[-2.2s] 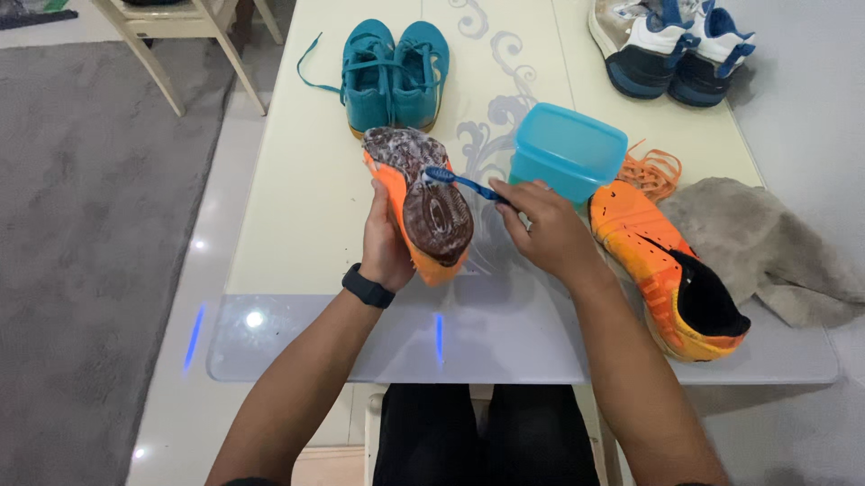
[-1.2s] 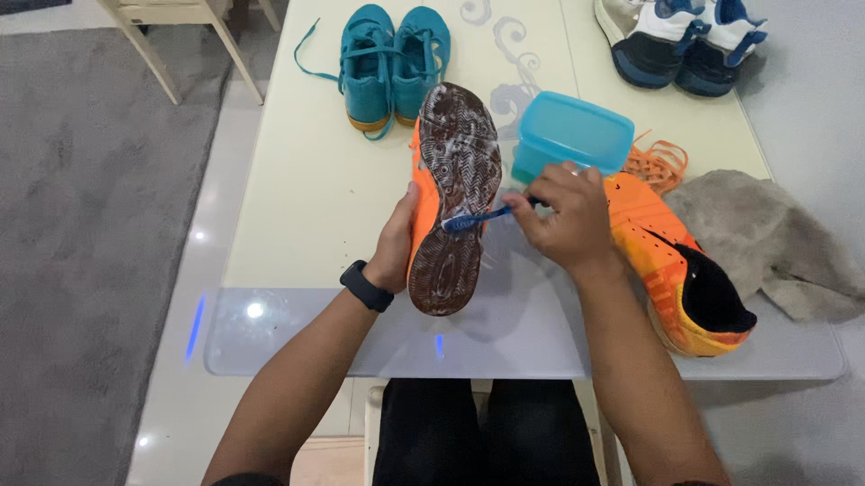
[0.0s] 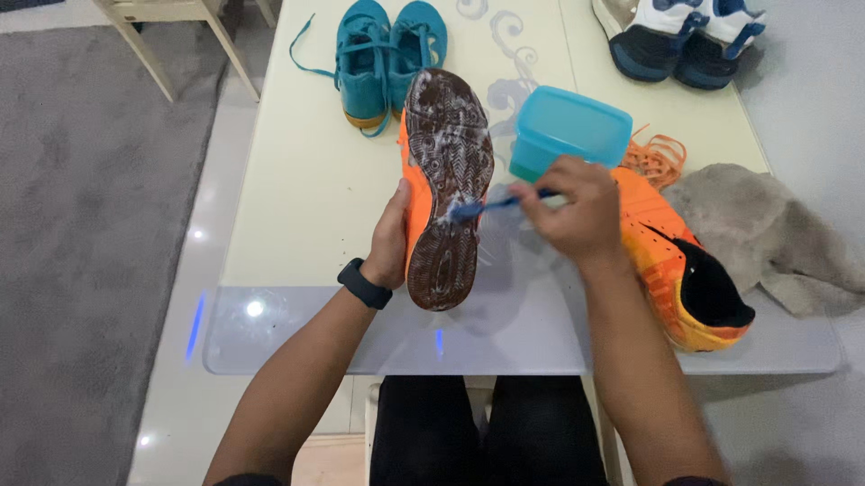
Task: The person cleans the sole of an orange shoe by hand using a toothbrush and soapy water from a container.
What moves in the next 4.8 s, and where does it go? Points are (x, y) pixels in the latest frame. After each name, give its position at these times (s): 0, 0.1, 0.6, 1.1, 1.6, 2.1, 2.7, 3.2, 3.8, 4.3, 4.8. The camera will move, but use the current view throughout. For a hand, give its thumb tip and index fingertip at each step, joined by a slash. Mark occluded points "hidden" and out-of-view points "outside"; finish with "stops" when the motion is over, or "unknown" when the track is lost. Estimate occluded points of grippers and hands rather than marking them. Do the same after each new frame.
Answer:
orange shoe with brown sole: (446, 189) (442, 189) (438, 184) (422, 180) (415, 178) (401, 172) (395, 169) (386, 173) (391, 177) (394, 178) (400, 175)
blue toothbrush: (503, 203) (484, 220) (503, 204) (490, 213) (490, 217) (499, 209) (496, 217) (477, 241) (471, 247) (479, 234) (480, 232)
left hand: (431, 186)/(457, 162) (415, 185)/(454, 172) (408, 178)/(451, 168) (390, 177)/(426, 163) (379, 171)/(422, 158) (363, 172)/(412, 155) (359, 172)/(403, 151) (359, 177)/(402, 154) (351, 175)/(396, 155) (357, 176)/(398, 160) (362, 182)/(392, 160)
right hand: (510, 191)/(534, 203) (494, 208)/(519, 217) (514, 193)/(539, 203) (498, 201)/(524, 213) (496, 203)/(520, 215) (508, 197)/(533, 209) (504, 203)/(529, 215) (477, 223)/(504, 230) (466, 234)/(500, 236) (480, 225)/(510, 222) (479, 222)/(511, 222)

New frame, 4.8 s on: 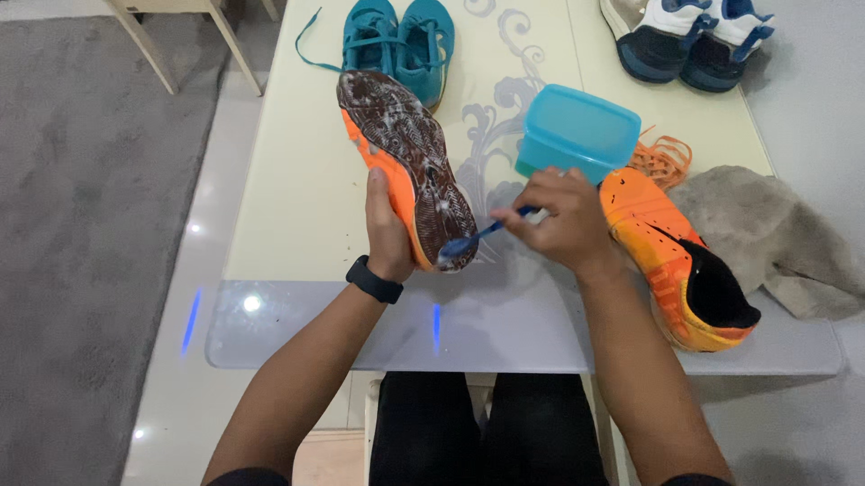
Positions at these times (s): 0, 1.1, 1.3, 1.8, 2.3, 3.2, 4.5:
orange shoe with brown sole: (408, 170) (415, 172) (419, 170) (427, 177) (439, 181) (440, 182) (415, 174)
blue toothbrush: (488, 229) (483, 229) (492, 222) (484, 225) (504, 196) (503, 182) (486, 171)
left hand: (370, 176)/(400, 156) (381, 179)/(397, 150) (386, 179)/(401, 147) (390, 182)/(409, 155) (405, 181)/(428, 154) (403, 177)/(452, 168) (380, 166)/(427, 151)
right hand: (488, 219)/(520, 220) (486, 218)/(514, 221) (496, 210)/(525, 216) (489, 210)/(515, 219) (514, 190)/(541, 202) (515, 183)/(530, 202) (516, 191)/(504, 192)

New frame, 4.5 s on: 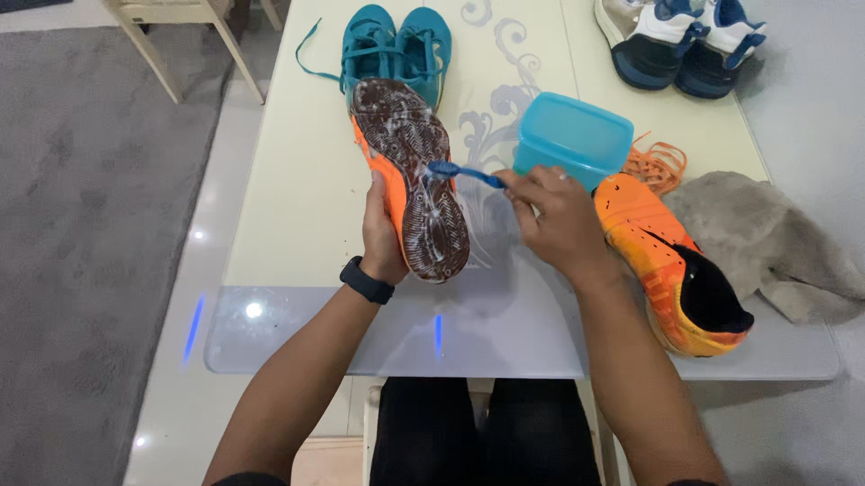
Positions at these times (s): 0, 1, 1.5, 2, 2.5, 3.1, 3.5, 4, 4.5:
orange shoe with brown sole: (411, 180) (429, 184) (421, 181) (418, 184) (424, 183) (425, 183) (421, 184) (410, 180) (462, 202)
blue toothbrush: (480, 177) (487, 171) (496, 156) (488, 171) (509, 148) (506, 158) (505, 161) (468, 205) (522, 140)
left hand: (375, 172)/(422, 157) (399, 179)/(441, 170) (386, 180)/(431, 162) (386, 182)/(434, 167) (392, 185)/(441, 166) (393, 187)/(439, 167) (393, 184)/(437, 164) (373, 174)/(418, 155) (427, 198)/(455, 177)
right hand: (510, 196)/(498, 197) (516, 192)/(497, 182) (521, 188)/(512, 188) (516, 192)/(498, 181) (537, 179)/(523, 161) (530, 182)/(521, 169) (529, 181)/(524, 178) (501, 213)/(483, 204) (551, 176)/(534, 152)

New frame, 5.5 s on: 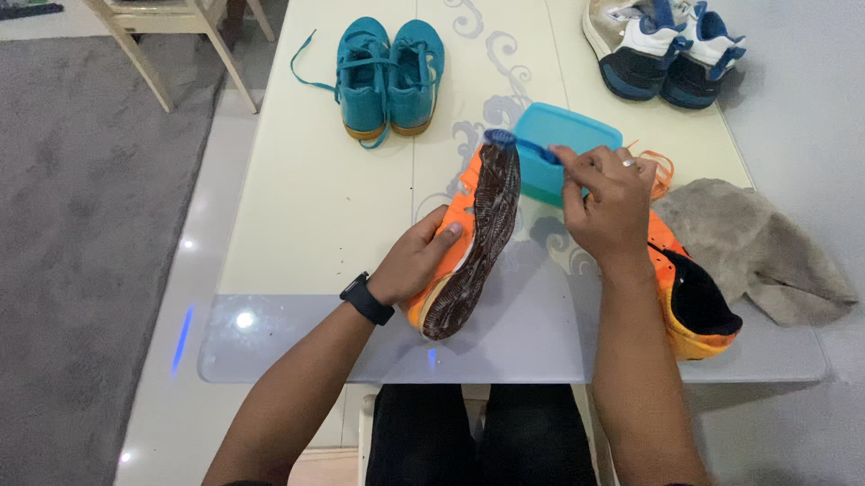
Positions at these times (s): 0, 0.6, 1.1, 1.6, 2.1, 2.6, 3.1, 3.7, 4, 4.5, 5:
orange shoe with brown sole: (469, 238) (466, 232) (465, 230) (458, 219) (451, 207) (427, 199) (412, 199) (413, 203) (415, 205) stops
blue toothbrush: (535, 150) (524, 168) (521, 173) (514, 169) (500, 183) (493, 177) (468, 205) (492, 167) (502, 165) (511, 151) (523, 139)
left hand: (463, 231)/(473, 235) (461, 220)/(477, 221) (458, 215)/(478, 219) (443, 206)/(463, 191) (428, 194)/(448, 177) (396, 195)/(443, 188) (382, 192)/(437, 195) (385, 193)/(447, 201) (386, 194)/(447, 204) (389, 197)/(446, 205) (390, 203)/(447, 218)
right hand: (568, 164)/(548, 155) (558, 183)/(534, 177) (552, 185)/(530, 177) (550, 184)/(528, 171) (540, 196)/(513, 185) (528, 198)/(504, 184) (504, 215)/(480, 203) (523, 193)/(503, 168) (531, 191)/(513, 166) (548, 183)/(523, 166) (557, 179)/(535, 153)

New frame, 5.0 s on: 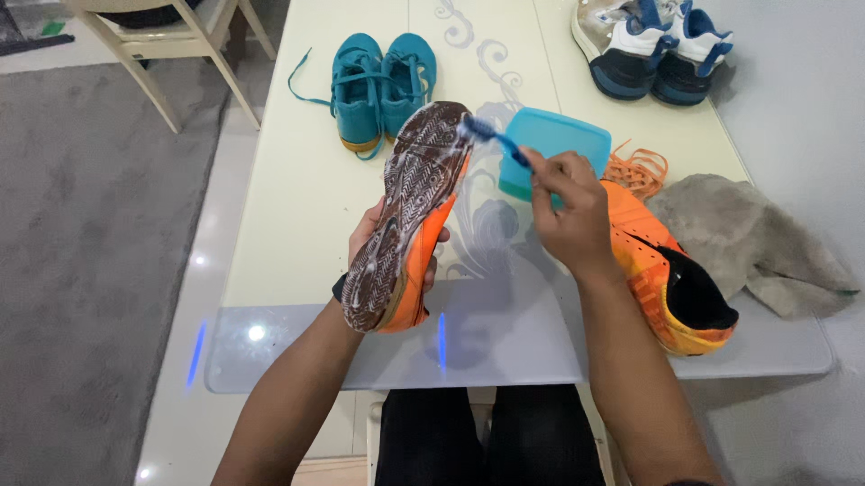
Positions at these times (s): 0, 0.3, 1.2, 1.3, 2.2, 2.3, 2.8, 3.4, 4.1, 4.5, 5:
orange shoe with brown sole: (409, 217) (415, 219) (451, 233) (449, 231) (438, 227) (448, 235) (440, 223) (443, 222) (442, 224) (451, 230) (453, 232)
blue toothbrush: (507, 143) (506, 141) (528, 140) (526, 141) (521, 144) (519, 143) (538, 121) (511, 148) (517, 142) (509, 152) (513, 145)
left hand: (383, 211)/(440, 223) (392, 211)/(447, 228) (424, 219)/(458, 226) (419, 220)/(452, 231) (413, 217)/(449, 222) (420, 224)/(452, 227) (405, 212)/(442, 219) (412, 215)/(451, 220) (407, 221)/(439, 221) (422, 219)/(459, 215) (429, 220)/(458, 207)
right hand: (543, 180)/(520, 156) (537, 181)/(515, 161) (563, 172)/(541, 157) (561, 177)/(538, 159) (553, 173)/(533, 175) (554, 174)/(529, 171) (573, 170)/(550, 142) (544, 175)/(523, 164) (548, 166)/(536, 196) (541, 173)/(526, 193) (544, 169)/(528, 176)

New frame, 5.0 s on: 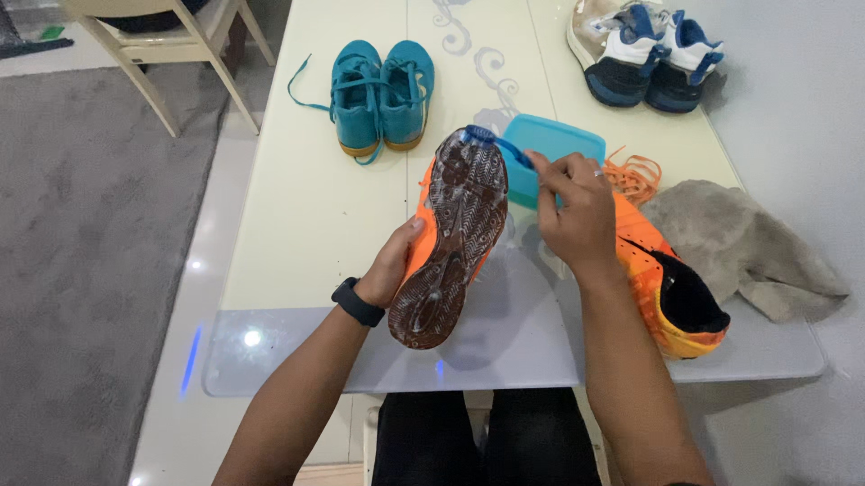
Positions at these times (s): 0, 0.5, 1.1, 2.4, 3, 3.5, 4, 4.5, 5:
orange shoe with brown sole: (453, 236) (453, 235) (446, 229) (417, 217) (410, 221) (410, 221) (410, 211) (429, 217) (430, 217)
blue toothbrush: (512, 151) (501, 164) (495, 169) (493, 168) (481, 185) (480, 174) (478, 187) (475, 194) (473, 184)
left hand: (429, 224)/(458, 212) (430, 223)/(459, 208) (420, 219)/(448, 206) (389, 217)/(430, 211) (385, 208)/(440, 213) (384, 206)/(439, 209) (385, 207)/(421, 197) (400, 206)/(433, 196) (420, 195)/(427, 187)
right hand: (543, 175)/(527, 182) (537, 186)/(513, 177) (529, 189)/(507, 187) (526, 191)/(505, 185) (515, 200)/(492, 184) (515, 199)/(492, 180) (508, 202)/(490, 196) (510, 212)/(485, 203) (509, 200)/(488, 202)

